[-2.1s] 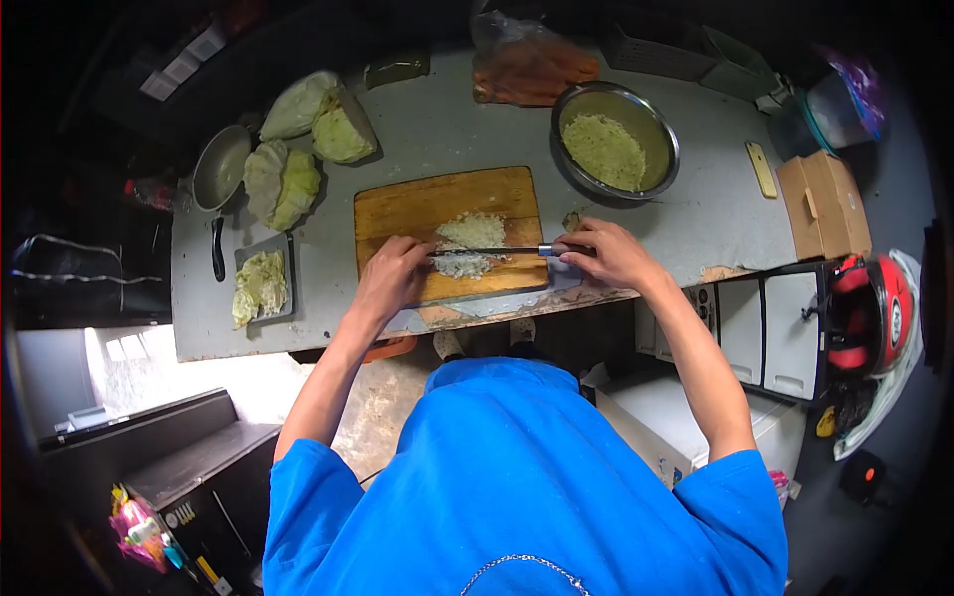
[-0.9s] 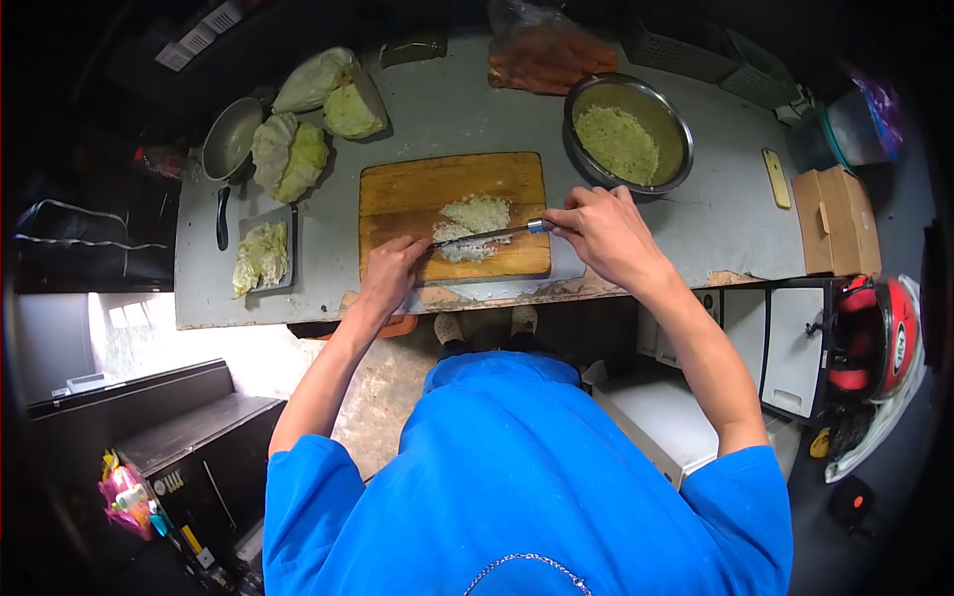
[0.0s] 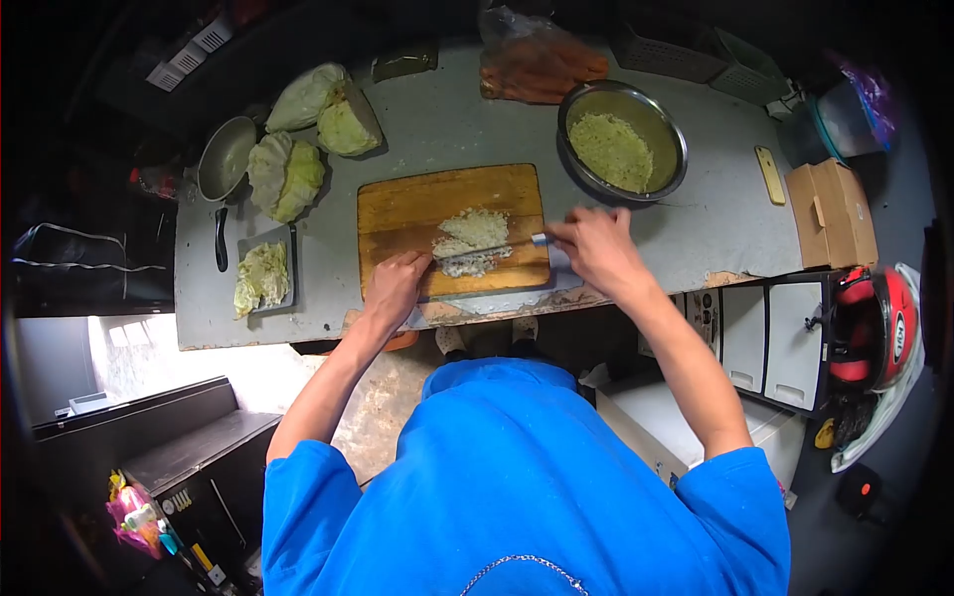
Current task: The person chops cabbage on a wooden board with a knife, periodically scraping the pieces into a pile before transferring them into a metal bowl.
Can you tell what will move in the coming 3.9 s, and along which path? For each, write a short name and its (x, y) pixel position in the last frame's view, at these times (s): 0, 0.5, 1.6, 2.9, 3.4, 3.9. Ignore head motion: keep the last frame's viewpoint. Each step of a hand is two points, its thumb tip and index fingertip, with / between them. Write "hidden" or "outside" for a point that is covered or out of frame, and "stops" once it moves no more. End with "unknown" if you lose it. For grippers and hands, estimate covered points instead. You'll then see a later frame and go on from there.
long kitchen knife: (505, 246) (504, 249) (493, 234) (490, 228) (501, 238) (504, 245)
right hand: (565, 247)/(550, 231) (561, 252)/(540, 238) (548, 234)/(528, 217) (536, 227)/(521, 207) (555, 238)/(541, 226) (556, 251)/(546, 238)

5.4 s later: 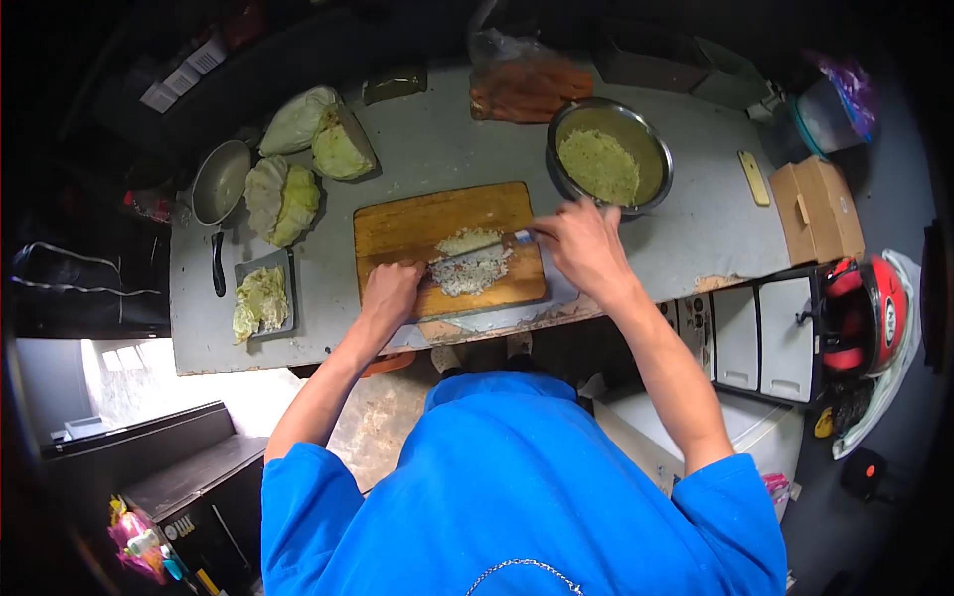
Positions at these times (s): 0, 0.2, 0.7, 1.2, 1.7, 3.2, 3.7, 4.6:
right hand: (542, 240)/(536, 223) (551, 257)/(541, 248) (543, 244)/(539, 229) (550, 247)/(542, 239) (555, 255)/(544, 248) (552, 236)/(548, 224) (552, 253)/(542, 247) (552, 246)/(545, 240)

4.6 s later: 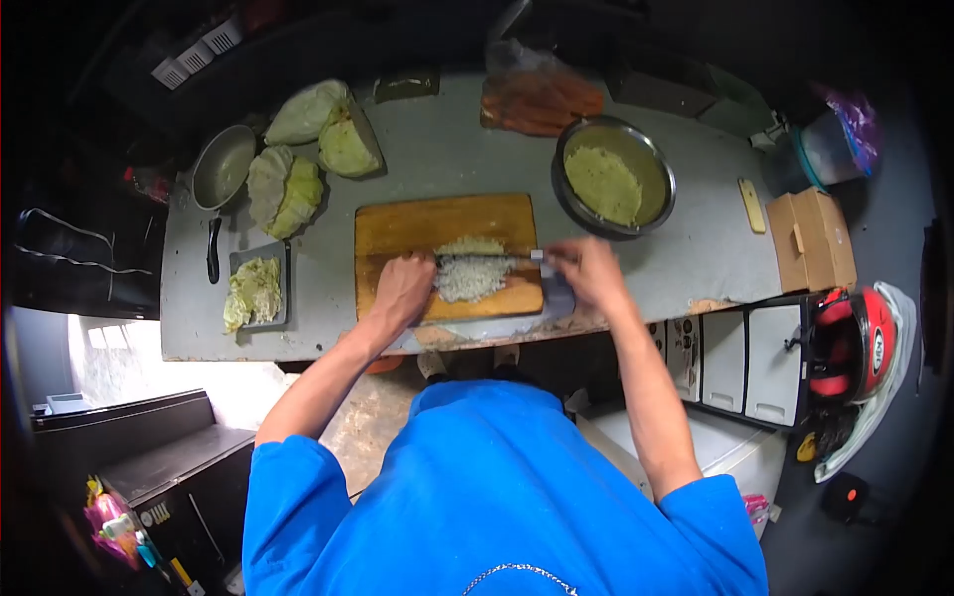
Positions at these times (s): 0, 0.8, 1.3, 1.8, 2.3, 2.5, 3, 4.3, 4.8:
long kitchen knife: (507, 256) (507, 258) (509, 246) (503, 231) (506, 267) (497, 276) (491, 287) (518, 298) (543, 287)
left hand: (422, 272)/(420, 265) (421, 266)/(422, 260) (424, 269)/(418, 265) (422, 266)/(419, 261) (419, 254)/(415, 248) (419, 238)/(421, 227) (511, 333)/(505, 287) (570, 360)/(543, 299) (499, 304)/(466, 264)
right hand: (553, 260)/(547, 253) (550, 255)/(547, 245) (553, 253)/(548, 243) (550, 225)/(543, 220) (553, 282)/(550, 269) (538, 303)/(529, 297) (541, 322)/(535, 318) (588, 329)/(564, 306) (594, 321)/(578, 299)

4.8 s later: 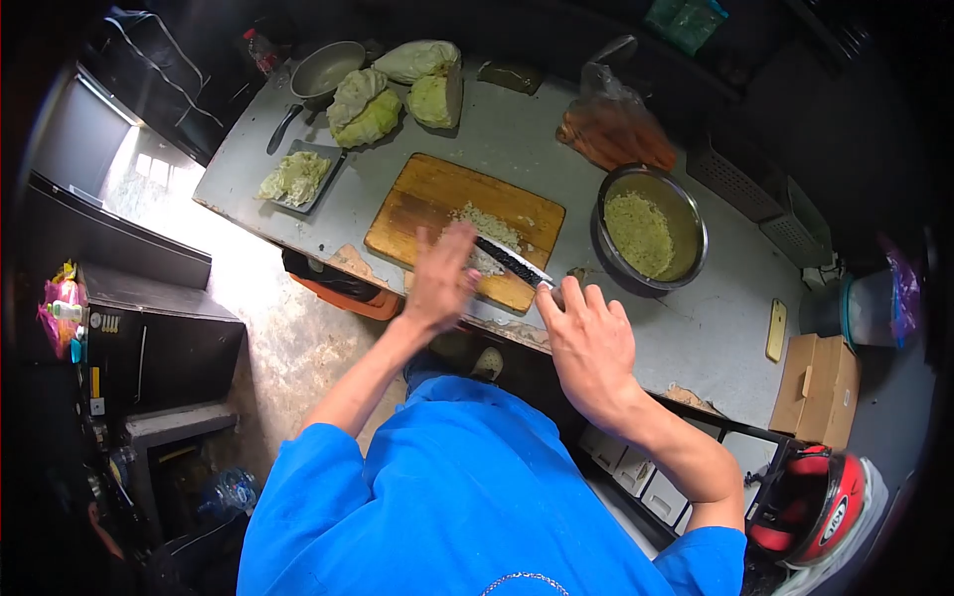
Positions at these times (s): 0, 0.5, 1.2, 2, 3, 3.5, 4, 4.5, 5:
long kitchen knife: (525, 268) (561, 272) (556, 283) (464, 256) (477, 277) (484, 268) (483, 266) (526, 262) (528, 269)
left hand: (482, 271)/(474, 227) (481, 263)/(449, 221) (484, 238)/(480, 196) (402, 222)/(415, 211) (405, 248)/(419, 238) (407, 242)/(423, 231) (404, 246)/(421, 233) (434, 293)/(443, 280) (454, 278)/(463, 267)
right hand: (558, 325)/(551, 295) (585, 321)/(588, 300) (559, 340)/(567, 324) (500, 298)/(503, 276) (506, 302)/(505, 287) (519, 289)/(520, 277) (520, 286)/(520, 271) (553, 307)/(557, 292) (543, 317)/(541, 308)

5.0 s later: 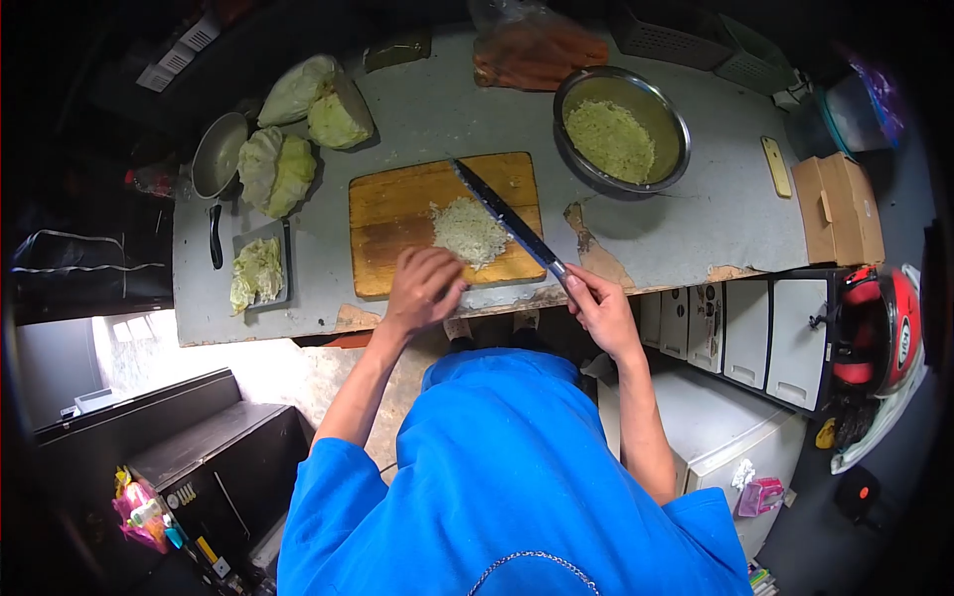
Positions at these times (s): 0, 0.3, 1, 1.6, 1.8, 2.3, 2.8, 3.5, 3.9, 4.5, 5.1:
long kitchen knife: (528, 238) (514, 238) (495, 257) (497, 265) (491, 258) (507, 265) (578, 319) (504, 256) (555, 222) (552, 232) (531, 229)
left hand: (461, 285)/(464, 270) (430, 265)/(431, 251) (438, 249)/(423, 212) (409, 280)/(408, 265) (400, 282)/(406, 266) (391, 267)/(396, 247) (555, 345)/(575, 319) (398, 197)/(400, 190) (463, 247)/(437, 209) (486, 239)/(462, 194) (417, 229)/(394, 213)
right hand: (567, 279)/(559, 267) (558, 276)/(546, 270) (542, 281)/(541, 290) (544, 272)/(543, 257) (543, 262)/(538, 245) (553, 277)/(552, 260) (589, 376)/(590, 364) (545, 297)/(551, 288) (593, 269)/(602, 260) (593, 277)/(601, 264) (558, 291)/(562, 282)

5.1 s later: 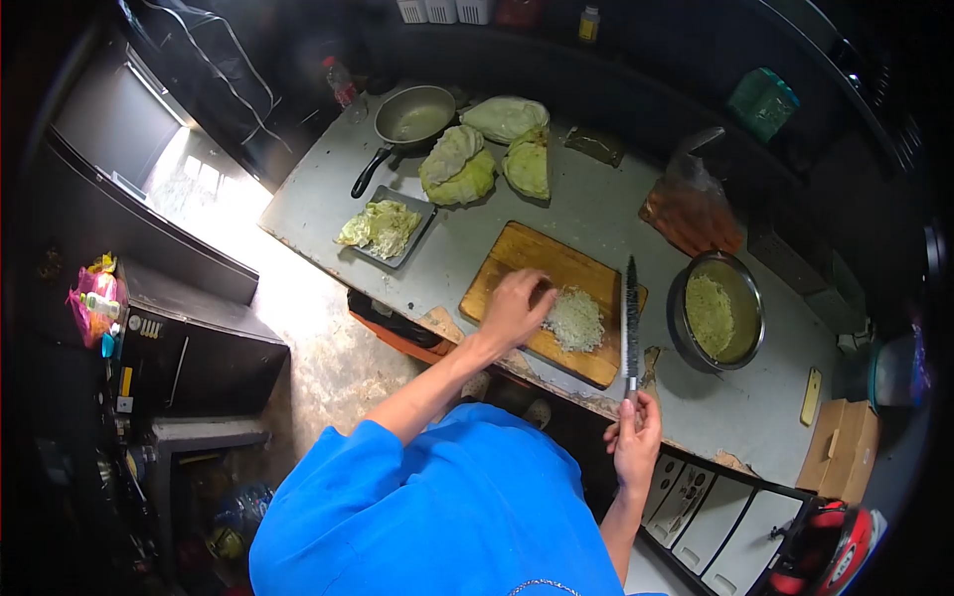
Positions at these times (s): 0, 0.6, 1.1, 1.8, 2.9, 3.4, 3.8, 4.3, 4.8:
long kitchen knife: (632, 346) (613, 355) (628, 333) (620, 322) (618, 312) (623, 310) (628, 309) (622, 324) (602, 338)
pile of chopped cabbage: (574, 319) (589, 326) (586, 325) (587, 321) (588, 315) (594, 307) (589, 304) (587, 303) (571, 298)
left hand: (556, 294)/(543, 270) (601, 354)/(594, 282) (595, 347)/(593, 285) (599, 343)/(596, 291) (595, 341)/(594, 322) (599, 339)/(604, 323) (584, 325)/(589, 290) (585, 320)/(588, 283) (573, 292)/(556, 247)
right hand: (626, 399)/(628, 395) (608, 405)/(619, 397) (617, 386)/(630, 378) (613, 373)/(629, 366) (622, 360)/(633, 353) (625, 361)/(637, 356) (628, 360)/(640, 354) (622, 376)/(633, 362) (602, 384)/(611, 370)

